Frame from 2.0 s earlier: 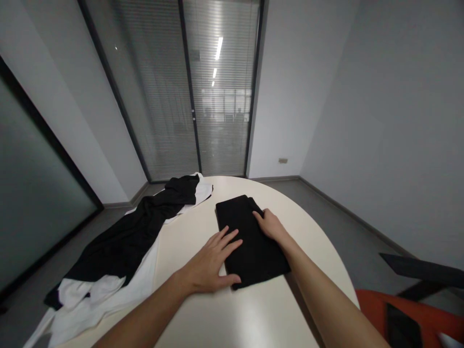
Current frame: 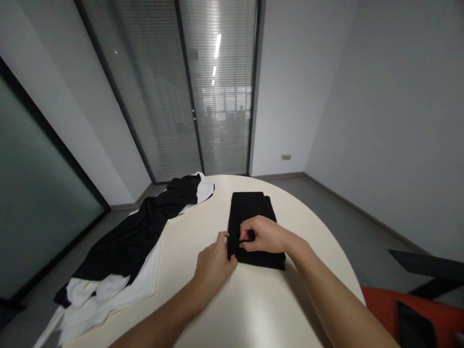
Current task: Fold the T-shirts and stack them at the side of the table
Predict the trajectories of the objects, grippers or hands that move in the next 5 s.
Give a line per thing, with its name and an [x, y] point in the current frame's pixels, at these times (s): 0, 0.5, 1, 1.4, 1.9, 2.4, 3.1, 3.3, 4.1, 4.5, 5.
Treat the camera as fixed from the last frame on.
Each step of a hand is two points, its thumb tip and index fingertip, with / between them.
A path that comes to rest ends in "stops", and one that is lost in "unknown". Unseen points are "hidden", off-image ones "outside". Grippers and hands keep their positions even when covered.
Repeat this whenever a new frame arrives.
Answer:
plain black folded T-shirt: [254, 229] [255, 230] [255, 229] [254, 229] [255, 228] [276, 207] [283, 203] [285, 200] stops
left hand: [229, 255]/[228, 238] [231, 251]/[231, 234] [228, 259]/[241, 243] [228, 261]/[242, 248] [224, 248]/[231, 230] [220, 237]/[219, 224] [221, 240]/[221, 226] [220, 239]/[220, 225] [220, 240]/[220, 227] [212, 231]/[212, 221] [167, 217]/[164, 210]
right hand: [244, 247]/[245, 244] [246, 246]/[245, 243] [246, 265]/[240, 254] [267, 208]/[276, 216] [267, 208]/[273, 211] [283, 190]/[285, 191] [259, 205]/[253, 197] [262, 200]/[257, 193] [276, 214]/[269, 201] [273, 216]/[268, 205] [265, 217]/[269, 205]

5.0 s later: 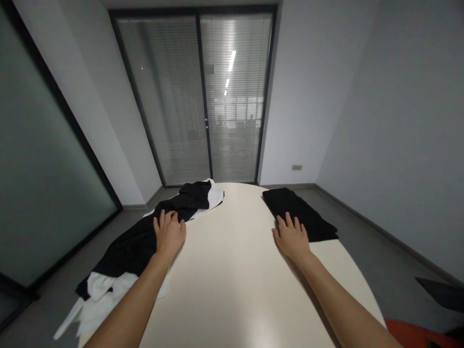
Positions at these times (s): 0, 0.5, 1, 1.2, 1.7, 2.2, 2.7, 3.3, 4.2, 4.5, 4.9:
black Nike T-shirt: [147, 235] [147, 235] [147, 236] [149, 236] [187, 246] [184, 246] [185, 247] [192, 247] [204, 235] [225, 236] [225, 232]
left hand: [180, 221]/[177, 213] [182, 224]/[187, 217] [186, 225]/[189, 216] [190, 225]/[193, 216] [242, 270]/[252, 265] [237, 260]/[240, 244] [228, 235]/[232, 227] [215, 222]/[201, 207] [213, 230]/[202, 208] [220, 259]/[215, 221] [216, 221]/[213, 215]

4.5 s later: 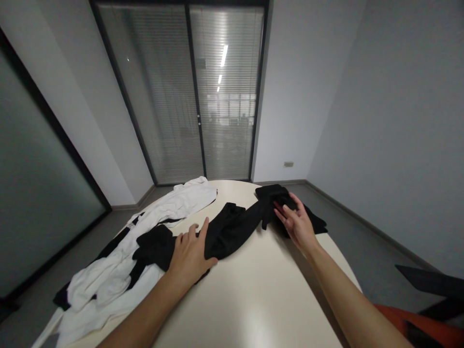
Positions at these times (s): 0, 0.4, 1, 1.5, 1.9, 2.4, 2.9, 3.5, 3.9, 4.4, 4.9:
black Nike T-shirt: [218, 235] [218, 230] [219, 224] [216, 229] [219, 234] [220, 232] [222, 233] [224, 233] [235, 232] [235, 234] [245, 274]
left hand: [213, 258]/[208, 219] [208, 219]/[206, 213] [196, 224]/[192, 214] [189, 212]/[181, 205] [184, 227]/[187, 216] [220, 267]/[226, 249] [215, 233]/[217, 239] [229, 258]/[234, 247] [220, 266]/[227, 243] [216, 254]/[221, 242] [231, 276]/[235, 253]
right hand: [284, 206]/[289, 192] [254, 241]/[251, 221] [270, 221]/[267, 220] [263, 224]/[261, 225] [287, 206]/[285, 206] [262, 228]/[261, 205] [265, 222]/[261, 213] [245, 242]/[240, 240] [282, 210]/[278, 207] [275, 219]/[269, 215] [284, 218]/[273, 231]

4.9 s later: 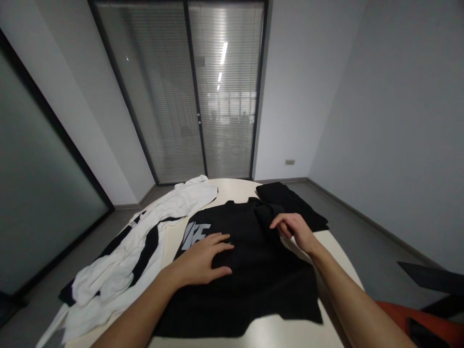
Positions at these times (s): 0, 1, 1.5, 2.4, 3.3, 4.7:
black Nike T-shirt: [243, 271] [242, 285] [239, 292] [238, 280] [235, 280] [240, 274]
left hand: [230, 273]/[234, 251] [225, 260]/[228, 249] [214, 249]/[219, 230] [197, 219]/[189, 209] [181, 218]/[184, 209] [197, 225]/[195, 207]
right hand: [282, 215]/[271, 228] [257, 237]/[253, 223] [257, 233]/[256, 214] [280, 204]/[284, 210] [288, 203]/[290, 202] [280, 210]/[283, 201]

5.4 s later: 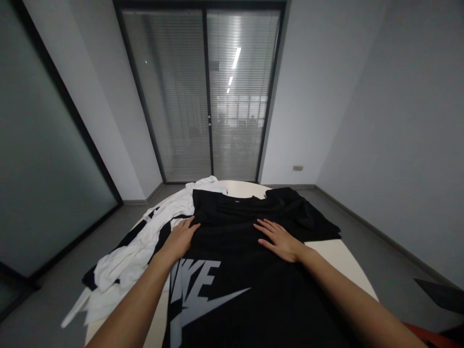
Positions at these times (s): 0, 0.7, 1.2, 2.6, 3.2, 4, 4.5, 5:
left hand: [183, 238]/[199, 224] [191, 233]/[194, 231] [233, 231]/[232, 219] [240, 231]/[233, 217] [239, 231]/[233, 218] [234, 224]/[232, 217] [239, 233]/[232, 221] [245, 233]/[240, 219]
right hand: [260, 241]/[254, 226] [246, 232]/[254, 222] [248, 240]/[253, 225] [284, 216]/[287, 211] [296, 195]/[298, 197] [312, 209]/[304, 201] [311, 210]/[313, 202] [303, 205]/[306, 191]

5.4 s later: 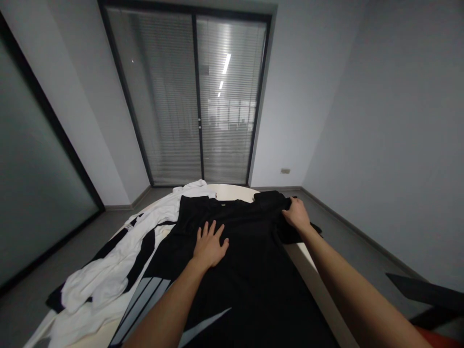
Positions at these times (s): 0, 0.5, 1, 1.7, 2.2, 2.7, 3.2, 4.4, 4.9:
black Nike T-shirt: [226, 274] [224, 274] [221, 271] [220, 275] [218, 271] [217, 270] [218, 272] [219, 275] [221, 276]
left hand: [227, 240]/[223, 225] [225, 239]/[220, 225] [272, 262]/[269, 244] [236, 243]/[232, 227] [238, 238]/[233, 228] [240, 241]/[238, 225] [250, 251]/[252, 237] [252, 258]/[256, 238] [253, 259]/[255, 242]
right hand: [286, 210]/[290, 197] [279, 211]/[281, 197] [262, 214]/[251, 203] [240, 228]/[237, 224] [249, 209]/[237, 203] [254, 200]/[249, 201] [259, 209]/[255, 210] [274, 237]/[266, 238] [258, 242]/[255, 230]

